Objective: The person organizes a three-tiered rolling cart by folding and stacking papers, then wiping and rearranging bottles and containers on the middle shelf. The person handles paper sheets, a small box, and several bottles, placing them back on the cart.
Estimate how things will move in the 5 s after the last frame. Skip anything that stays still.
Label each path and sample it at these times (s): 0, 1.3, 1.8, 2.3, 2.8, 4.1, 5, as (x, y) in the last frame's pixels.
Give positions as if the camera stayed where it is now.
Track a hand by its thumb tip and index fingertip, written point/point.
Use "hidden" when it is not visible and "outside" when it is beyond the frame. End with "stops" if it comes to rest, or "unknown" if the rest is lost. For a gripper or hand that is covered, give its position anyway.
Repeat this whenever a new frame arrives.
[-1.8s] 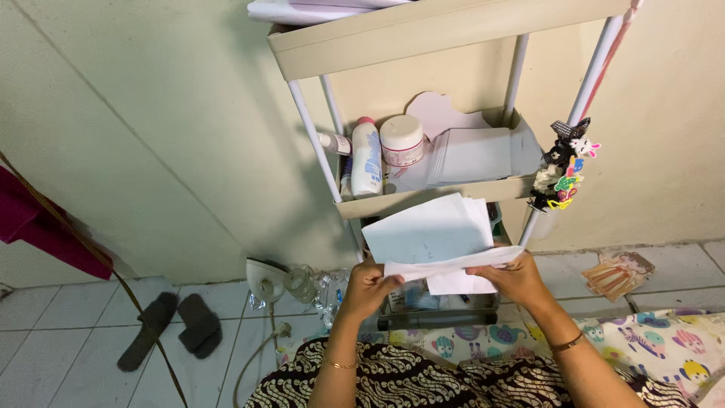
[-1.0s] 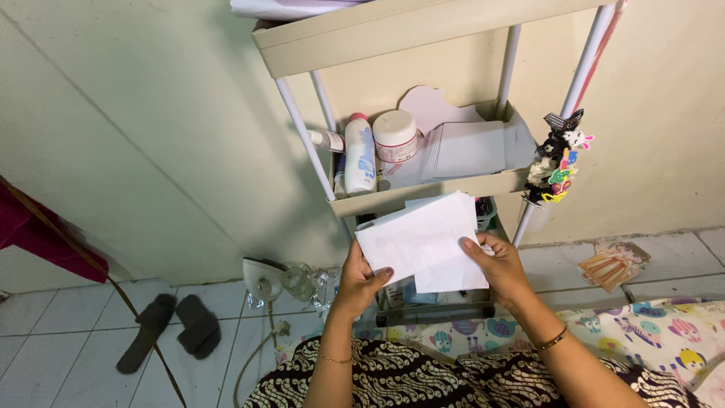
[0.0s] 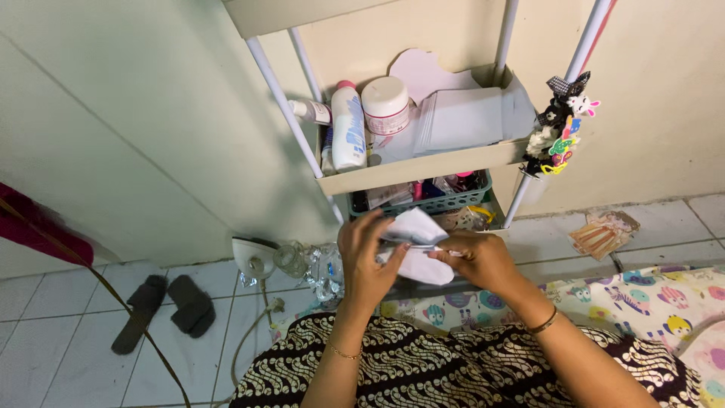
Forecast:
bundle of creased white papers: (417, 246) (423, 224) (422, 232) (404, 229) (404, 236) (409, 235) (425, 236)
thick stack of white paper sheets: (461, 120) (461, 120) (461, 120) (461, 120) (461, 113) (429, 229) (434, 235)
left hand: (405, 247)/(389, 227) (365, 247)/(377, 238) (403, 237)/(418, 239) (388, 235)/(397, 236) (385, 240)/(395, 245) (402, 244)/(410, 230) (411, 253)/(417, 237)
right hand: (435, 258)/(437, 251) (430, 245)/(427, 238) (436, 245)/(427, 240) (452, 139)/(466, 142) (425, 150)/(460, 128) (416, 282)/(421, 256) (435, 253)/(432, 241)

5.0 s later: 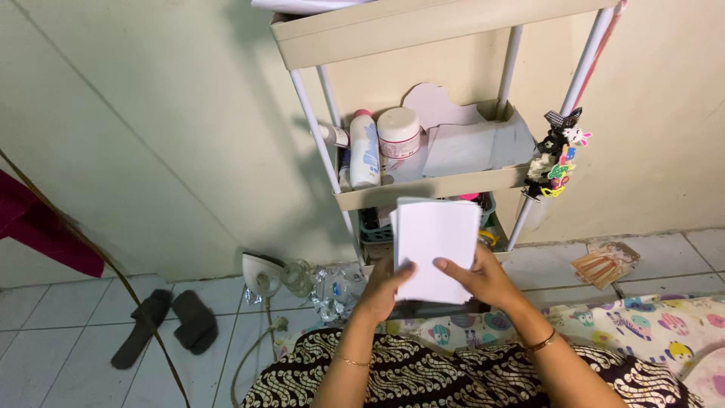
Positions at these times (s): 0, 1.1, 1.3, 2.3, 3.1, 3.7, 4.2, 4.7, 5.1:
bundle of creased white papers: (428, 252) (395, 255) (400, 253) outside hidden hidden hidden hidden hidden
thick stack of white paper sheets: (437, 250) (407, 269) (411, 265) outside hidden hidden outside stops
left hand: (415, 266)/(421, 253) (372, 255)/(379, 233) (386, 254)/(390, 239) (312, 234)/(331, 222) (338, 237)/(356, 226) (346, 237)/(363, 228) (350, 237)/(367, 227) stops
right hand: (438, 268)/(435, 257) (413, 282)/(407, 266) (415, 280)/(408, 266) outside unknown

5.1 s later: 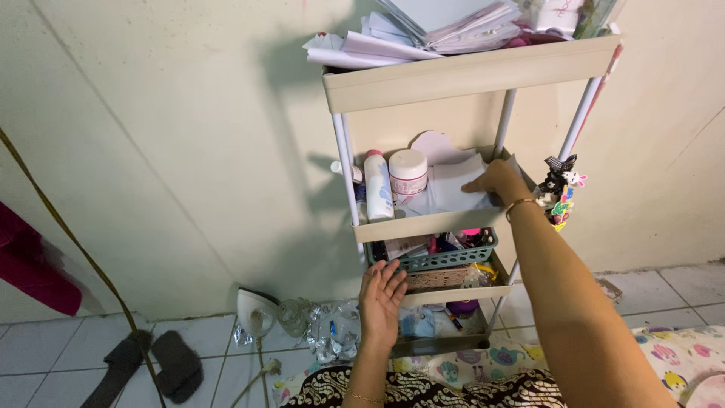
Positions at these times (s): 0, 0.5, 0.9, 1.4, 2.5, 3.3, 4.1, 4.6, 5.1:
small stack of white paper sheets: (459, 185) (458, 157) (457, 156) (420, 274) (423, 292) (431, 297) (414, 284) (420, 294) (415, 311)
thin bunch of white paper sheets: (509, 189) (509, 189) (509, 189) (509, 189) (509, 189) (497, 190) (433, 274) (435, 288) (430, 305)
left hand: (374, 273)/(383, 263) (381, 274)/(388, 266) (388, 276)/(396, 267) (377, 278)/(396, 267) (407, 284)/(408, 275) (415, 287)/(396, 255) (397, 281)/(392, 265) (401, 281)/(376, 257) (374, 277)/(379, 275)
right hand: (464, 191)/(483, 180) (479, 146)/(477, 140) (477, 166)/(483, 155) (419, 289)/(419, 286) (432, 285)/(443, 286) (478, 199)/(483, 191) (413, 322)/(417, 319) (432, 284)/(436, 285) (423, 296)/(422, 288)

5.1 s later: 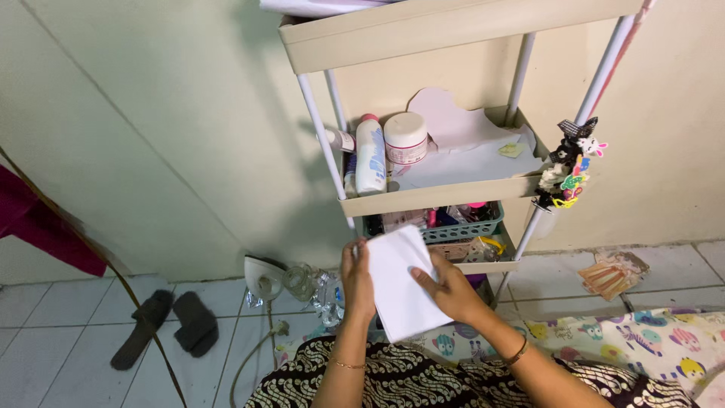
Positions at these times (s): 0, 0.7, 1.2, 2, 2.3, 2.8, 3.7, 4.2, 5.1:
small stack of white paper sheets: (408, 283) (393, 271) (415, 218) outside hidden hidden hidden hidden hidden
thin bunch of white paper sheets: (409, 283) (394, 272) (413, 219) outside hidden hidden hidden hidden hidden
bunch of large paper doll cutouts: (462, 147) (462, 147) (462, 147) (462, 147) (462, 147) (451, 152) (466, 133) (465, 181) (423, 270)
left hand: (365, 247)/(372, 245) (362, 245)/(370, 250) (299, 240)/(315, 247) (328, 238)/(340, 243) (333, 241)/(345, 247) (338, 242)/(349, 248) (352, 243)/(363, 251) (399, 260)/(423, 260) (402, 293)/(398, 280)
right hand: (414, 269)/(415, 260) (413, 283)/(412, 265) (447, 226)/(445, 216) outside/(478, 6) (430, 39)/(451, 48) (464, 148)/(487, 119) (481, 103)/(506, 93) (511, 144)/(536, 146) (472, 262)/(483, 274)

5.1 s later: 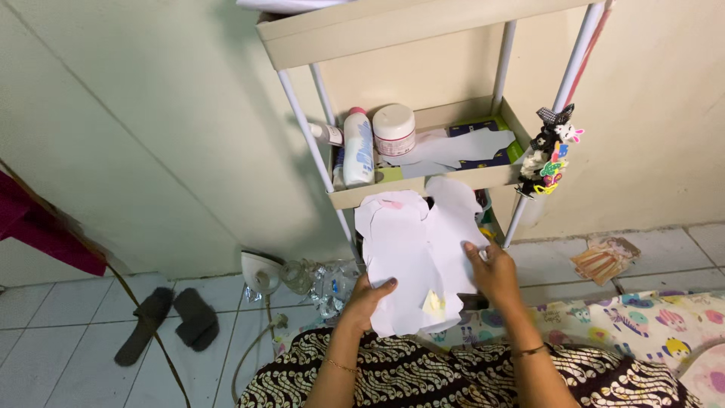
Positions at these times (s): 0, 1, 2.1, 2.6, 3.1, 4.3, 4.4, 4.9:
bunch of large paper doll cutouts: (417, 258) (403, 266) (413, 281) (411, 275) (385, 261) (405, 316) (403, 315) (417, 267)
left hand: (397, 282)/(393, 269) (400, 275)/(392, 265) (387, 262)/(378, 248) (395, 265)/(383, 247) (368, 274)/(380, 256) (355, 253)/(356, 238) (354, 253)/(357, 244) (395, 277)/(388, 256)
right hand: (466, 250)/(477, 261) (427, 267)/(437, 251) (425, 286)/(424, 282) (425, 285)/(421, 277) (433, 293)/(407, 260) (420, 300)/(417, 284) (416, 305)/(412, 289) (429, 274)/(428, 264)

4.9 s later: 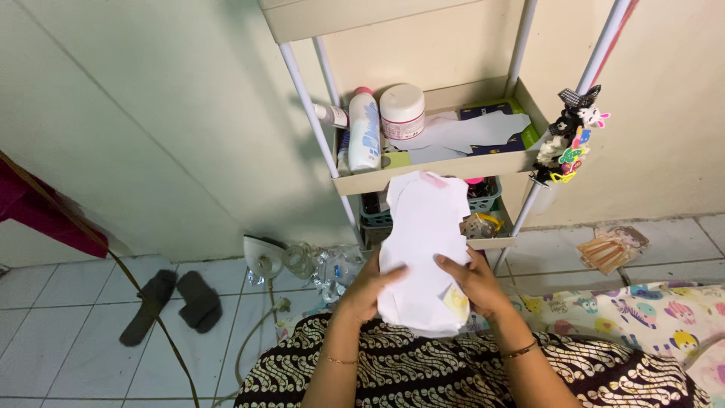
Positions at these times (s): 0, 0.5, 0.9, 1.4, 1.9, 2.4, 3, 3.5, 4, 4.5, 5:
bunch of large paper doll cutouts: (425, 254) (412, 239) (387, 217) (430, 118) outside outside outside outside stops
left hand: (402, 264)/(395, 242) (396, 257)/(393, 243) (382, 253)/(372, 239) (320, 247)/(342, 224) (318, 238)/(330, 222) (324, 231)/(335, 220) (374, 226)/(384, 223) (378, 228)/(388, 228) (382, 230)/(390, 228) (384, 230)/(392, 230) (391, 225)/(410, 225)
right hand: (438, 262)/(437, 251) (444, 261)/(438, 251) (437, 262)/(433, 259) (516, 159)/(528, 136) outside outside (435, 117)/(453, 115) (439, 149)/(461, 124) (446, 151)/(463, 128) (464, 132)/(475, 115) (456, 100)/(468, 101)

